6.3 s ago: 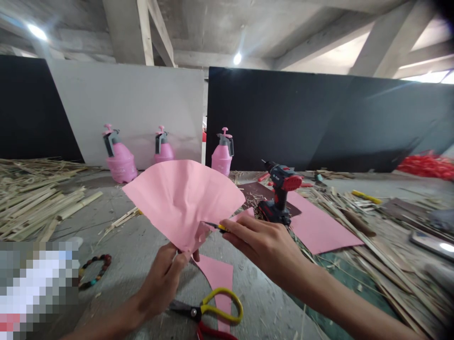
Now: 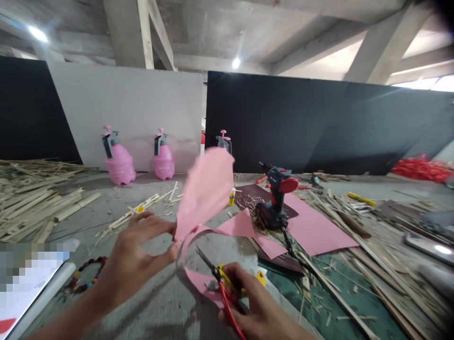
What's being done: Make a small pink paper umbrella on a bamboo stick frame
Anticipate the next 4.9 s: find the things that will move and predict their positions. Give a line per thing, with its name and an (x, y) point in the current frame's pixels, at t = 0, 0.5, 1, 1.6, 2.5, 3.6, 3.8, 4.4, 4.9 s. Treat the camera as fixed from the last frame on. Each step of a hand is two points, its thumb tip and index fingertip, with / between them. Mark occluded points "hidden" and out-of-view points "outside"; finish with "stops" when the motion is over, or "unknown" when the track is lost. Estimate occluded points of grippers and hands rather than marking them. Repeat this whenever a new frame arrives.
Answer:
pink paper umbrella canopy: (206, 191) (191, 187) (193, 182) (197, 186) (195, 186) (196, 186) (199, 189) (202, 194) (202, 194)
scissors with red and yellow handles: (222, 284) (245, 254) (240, 264) (239, 264) (231, 262) (230, 268) stops
curved pink paper offcut strip: (199, 279) (180, 291) stops
left hand: (177, 238)/(181, 233) (173, 233)/(180, 222) (171, 228)/(180, 214) (175, 231)/(183, 219) (173, 233)/(182, 221) (171, 231)/(178, 220) (172, 233)/(179, 223) (173, 234)/(183, 223) (177, 237)/(186, 225)
right hand: (217, 307)/(222, 292) (234, 268)/(246, 256) (232, 263)/(241, 287) (233, 262)/(245, 285) (213, 257)/(230, 284) (219, 261)/(226, 290) (219, 263)/(225, 290) (220, 266)/(224, 285) (209, 257)/(217, 285)

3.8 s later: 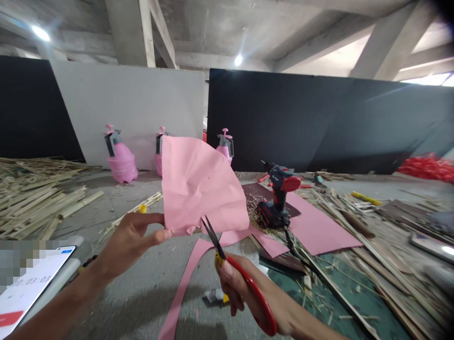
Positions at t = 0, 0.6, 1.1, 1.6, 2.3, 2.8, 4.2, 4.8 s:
pink paper umbrella canopy: (200, 187) (203, 192) (203, 192) (202, 191) (204, 192) (203, 192) (205, 195) (208, 198)
left hand: (173, 231)/(180, 221) (174, 232)/(184, 221) (179, 234)/(187, 223) (181, 234)/(189, 225) (181, 238)/(189, 226) (178, 238)/(185, 227) (180, 244)/(190, 227) (178, 241)/(190, 228)
right hand: (220, 261)/(226, 288) (221, 264)/(225, 282) (210, 255)/(218, 283) (211, 253)/(223, 284) (211, 260)/(222, 285) (209, 258)/(226, 286) (213, 268)/(221, 286) (212, 263)/(225, 285)

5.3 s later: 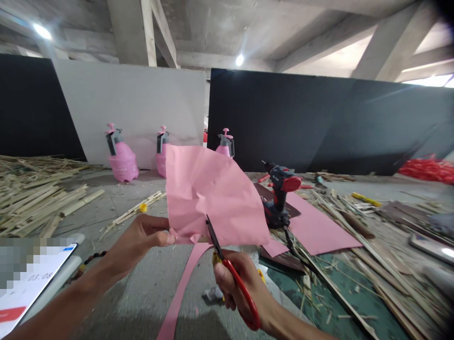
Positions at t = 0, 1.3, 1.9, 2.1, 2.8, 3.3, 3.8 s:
scissors with red and yellow handles: (229, 265) (228, 262) (229, 260) (229, 259) (233, 257) (235, 256) hidden
right hand: (214, 265)/(224, 286) (213, 266)/(226, 283) (212, 255)/(223, 278) (211, 256)/(219, 280) (214, 257)/(226, 276) (214, 258)/(242, 273) unknown

